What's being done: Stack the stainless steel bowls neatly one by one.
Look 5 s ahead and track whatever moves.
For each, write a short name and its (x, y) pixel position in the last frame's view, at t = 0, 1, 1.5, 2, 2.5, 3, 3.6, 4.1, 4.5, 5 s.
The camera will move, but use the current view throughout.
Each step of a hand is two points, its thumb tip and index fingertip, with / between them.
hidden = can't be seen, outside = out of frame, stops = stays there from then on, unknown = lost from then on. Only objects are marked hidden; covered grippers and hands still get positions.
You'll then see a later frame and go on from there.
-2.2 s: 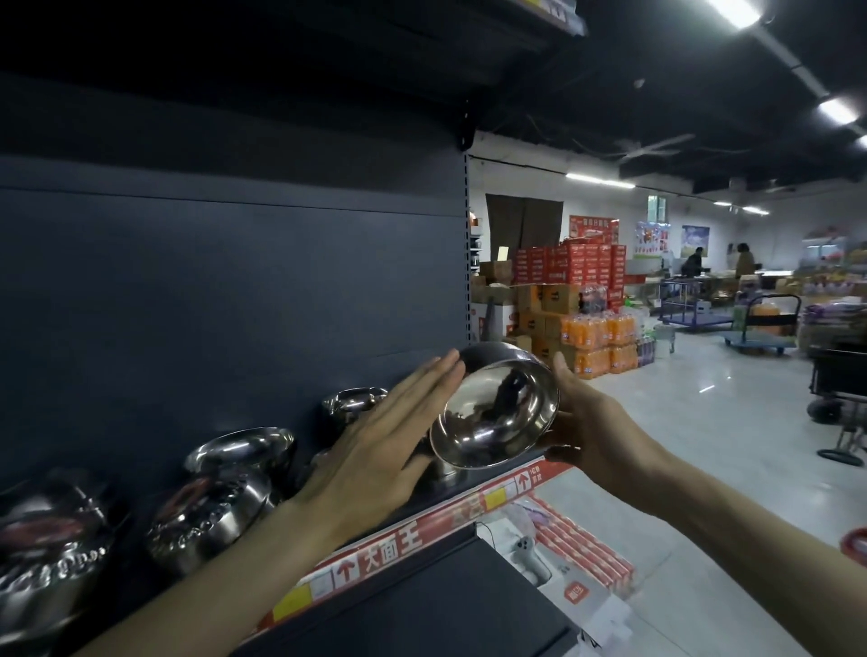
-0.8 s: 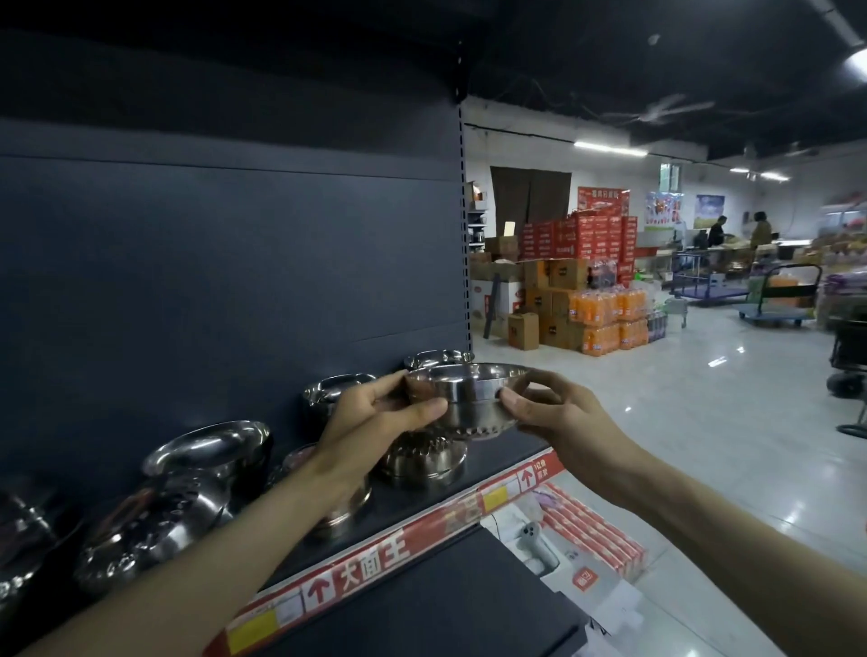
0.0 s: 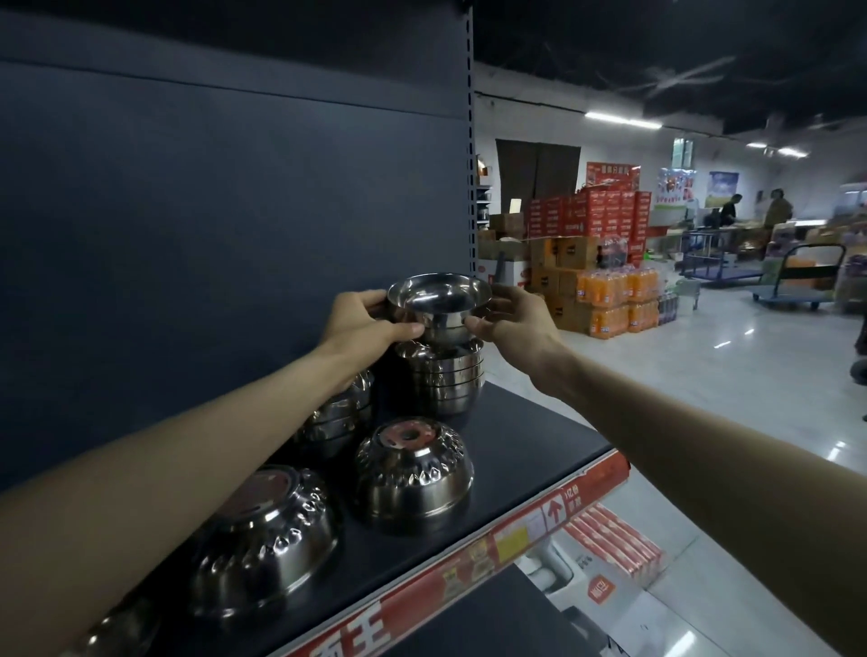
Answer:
stainless steel bowl: (439, 306) (441, 346) (435, 342) stops
stainless steel bowl: outside outside outside outside outside outside outside outside (202, 493) (416, 429)
left hand: (422, 333)/(414, 303) (428, 367)/(408, 356) (381, 370)/(364, 331) (257, 428)/(262, 390) outside/(13, 442) outside outside (6, 637)/outside (214, 614)/(177, 434) (443, 504)/(327, 352)
right hand: (473, 326)/(480, 299) (464, 352)/(471, 339) (476, 361)/(491, 346) (391, 411)/(392, 387) (220, 576)/(238, 516) outside/(44, 551) outside/(39, 586) outside/(89, 530) (245, 603)/(276, 496) (459, 544)/(483, 454)

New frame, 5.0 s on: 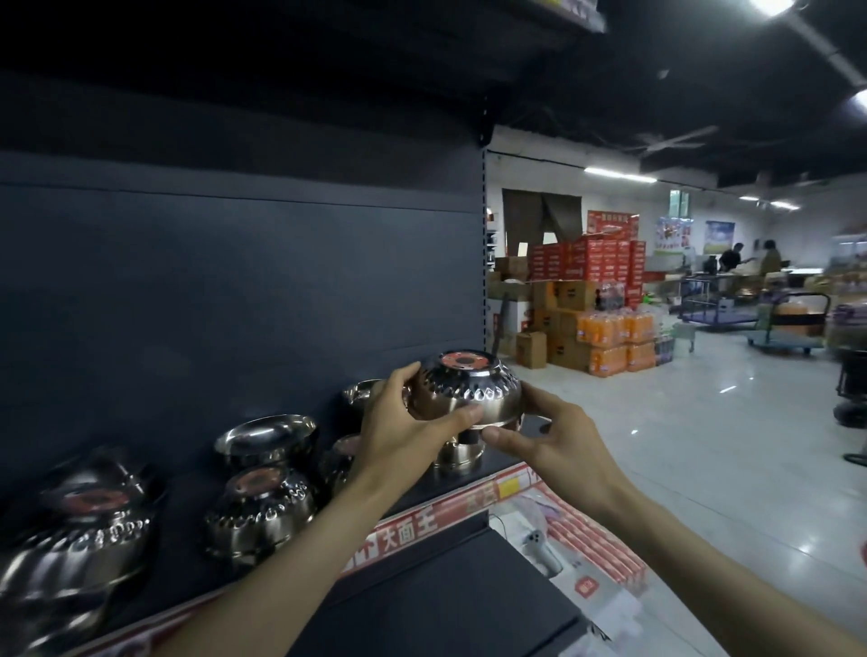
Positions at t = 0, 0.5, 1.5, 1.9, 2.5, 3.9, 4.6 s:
stainless steel bowl: (467, 389) (491, 379) (485, 403) (478, 400) (480, 420) (461, 353) (459, 357)
left hand: (481, 409)/(428, 359) (508, 434)/(445, 343) (477, 479)/(441, 347) (474, 437)/(452, 378) (473, 436)/(439, 394) (457, 356)/(447, 360) (448, 378)/(437, 376)
right hand: (485, 429)/(494, 402) (521, 400)/(515, 393) (546, 348)/(516, 402) (518, 379)/(494, 384) (498, 421)/(517, 397) (468, 354)/(474, 349) (468, 372)/(470, 378)

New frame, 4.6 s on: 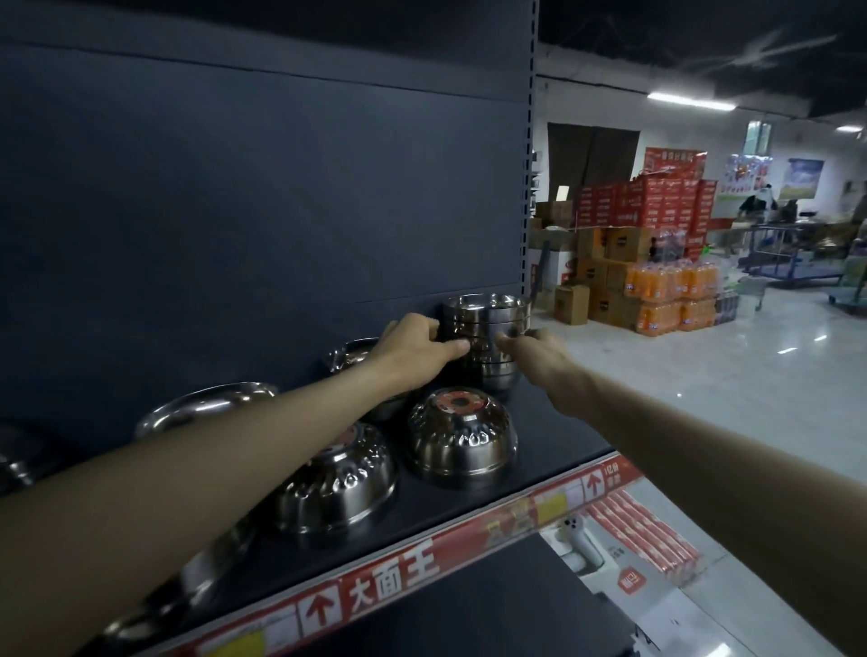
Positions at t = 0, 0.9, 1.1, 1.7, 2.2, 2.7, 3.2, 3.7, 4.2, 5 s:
stainless steel bowl: (462, 431) (462, 431) (462, 431) (461, 428) (462, 418) (485, 345) (500, 301) (550, 312) (525, 339) (529, 366)
left hand: (466, 341)/(452, 336) (431, 455)/(415, 415) (434, 469)/(400, 403) (449, 488)/(408, 454) (455, 477)/(407, 446) (475, 402)/(460, 346) (476, 353)/(467, 293) (483, 462)/(442, 214) (503, 499)/(447, 263) (508, 374)/(501, 337)
right hand: (497, 333)/(501, 340) (491, 443)/(506, 386) (484, 456)/(512, 389) (469, 497)/(483, 430) (464, 484)/(490, 416) (501, 413)/(525, 336) (540, 366)/(560, 292) (665, 204)/(592, 298) (690, 208)/(576, 364) (576, 354)/(560, 357)

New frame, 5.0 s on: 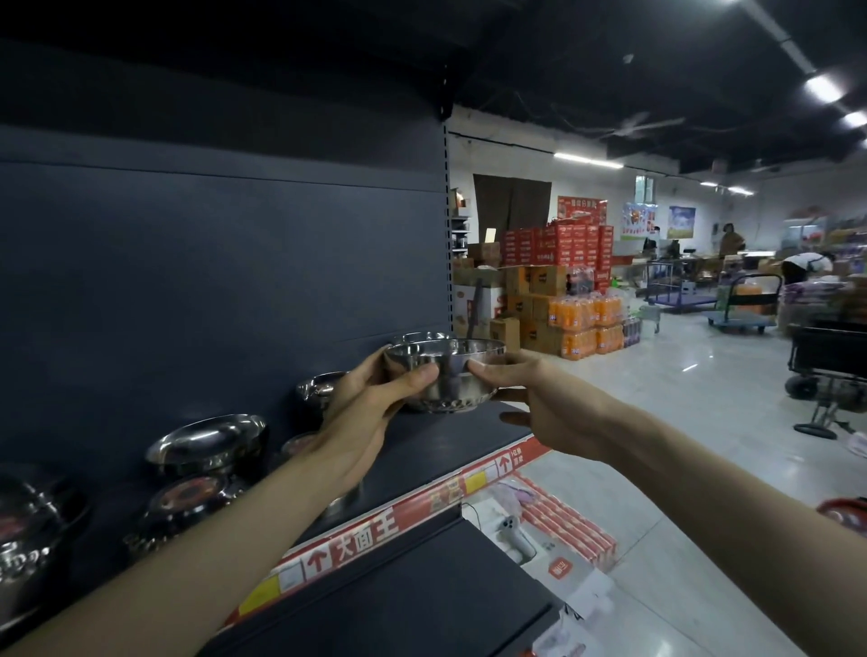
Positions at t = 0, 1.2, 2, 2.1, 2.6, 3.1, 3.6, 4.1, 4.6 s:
stainless steel bowl: (446, 375) (417, 312) (425, 338) stops
stainless steel bowl: (298, 455) (298, 455) (298, 455) (298, 455) (298, 455) (298, 455) (317, 467) (357, 421) (405, 365)
left hand: (433, 378)/(429, 360) (414, 326)/(404, 310) (423, 345)/(413, 341) (420, 344)/(414, 343) (346, 366)/(348, 367) (310, 490)/(270, 484) (312, 514)/(277, 497) (350, 469)/(327, 419) (395, 403)/(355, 332)
right hand: (466, 366)/(465, 371) (436, 325)/(441, 306) (434, 338)/(438, 340) (436, 337)/(441, 339) (381, 374)/(383, 380) (326, 489)/(340, 434) (318, 513)/(330, 460) (373, 477)/(375, 418) (413, 412)/(435, 375)

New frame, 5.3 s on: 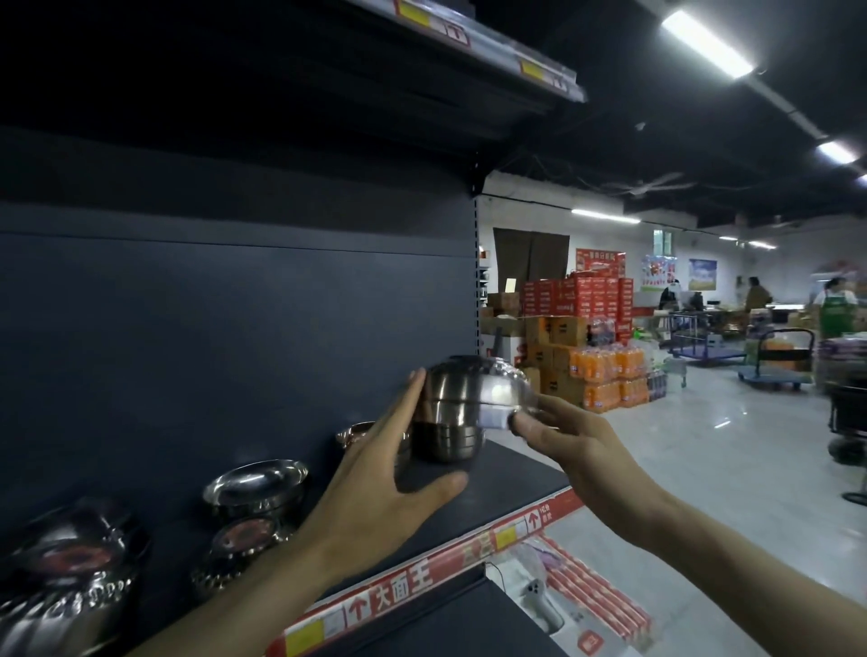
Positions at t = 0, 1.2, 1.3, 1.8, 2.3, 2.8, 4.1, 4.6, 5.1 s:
stainless steel bowl: (471, 393) (478, 451) (479, 450) (469, 401) (457, 355) (455, 380) stops
stainless steel bowl: (244, 551) (244, 551) (244, 551) (244, 551) (244, 551) (244, 551) (244, 551) (244, 551) (234, 567)
left hand: (468, 473)/(422, 359) (467, 480)/(459, 433) (469, 474)/(453, 428) (466, 416)/(454, 392) (451, 374)/(432, 345) (450, 386)/(443, 382) (396, 448)/(379, 435) (279, 527)/(273, 488) (263, 583)/(233, 524)
right hand: (506, 418)/(498, 399) (502, 467)/(502, 465) (501, 464)/(500, 454) (485, 407)/(493, 398) (466, 372)/(478, 346) (463, 383)/(468, 380) (408, 429)/(411, 424) (317, 500)/(329, 474) (255, 589)/(278, 545)

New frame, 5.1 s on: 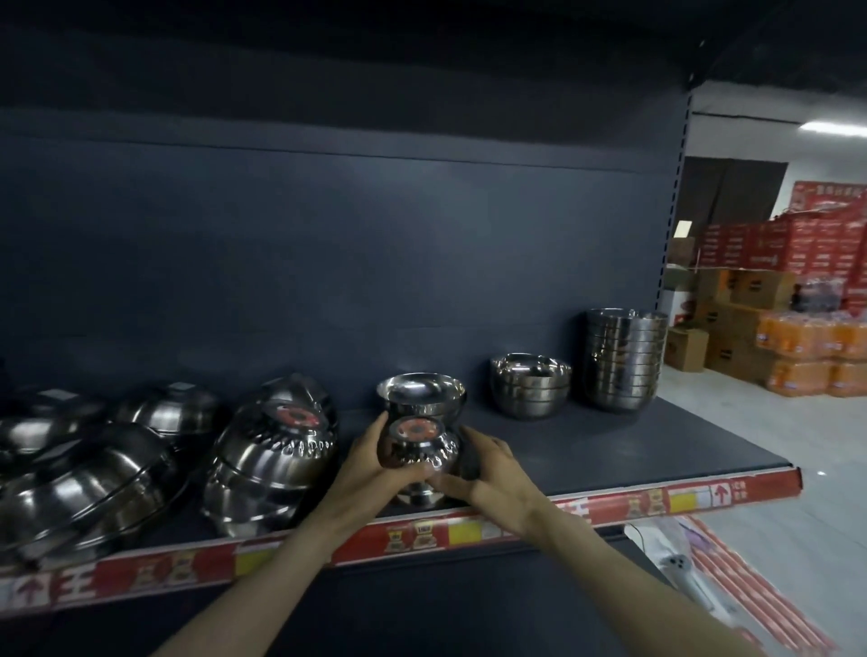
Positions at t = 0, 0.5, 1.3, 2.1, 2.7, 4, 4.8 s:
stainless steel bowl: (419, 452) (416, 454) (535, 431) (759, 419) (789, 410) (731, 336) (656, 287)
left hand: (432, 474)/(408, 418) (420, 498)/(387, 428) (520, 457)/(503, 403) (720, 441)/(650, 351) (675, 476)/(675, 326) (682, 350)/(666, 331) (627, 301)/(622, 287)
right hand: (427, 477)/(443, 446) (433, 505)/(446, 437) (533, 474)/(563, 395) (756, 478)/(774, 402) (825, 350)/(769, 403) (718, 349)/(722, 345) (656, 300)/(659, 287)

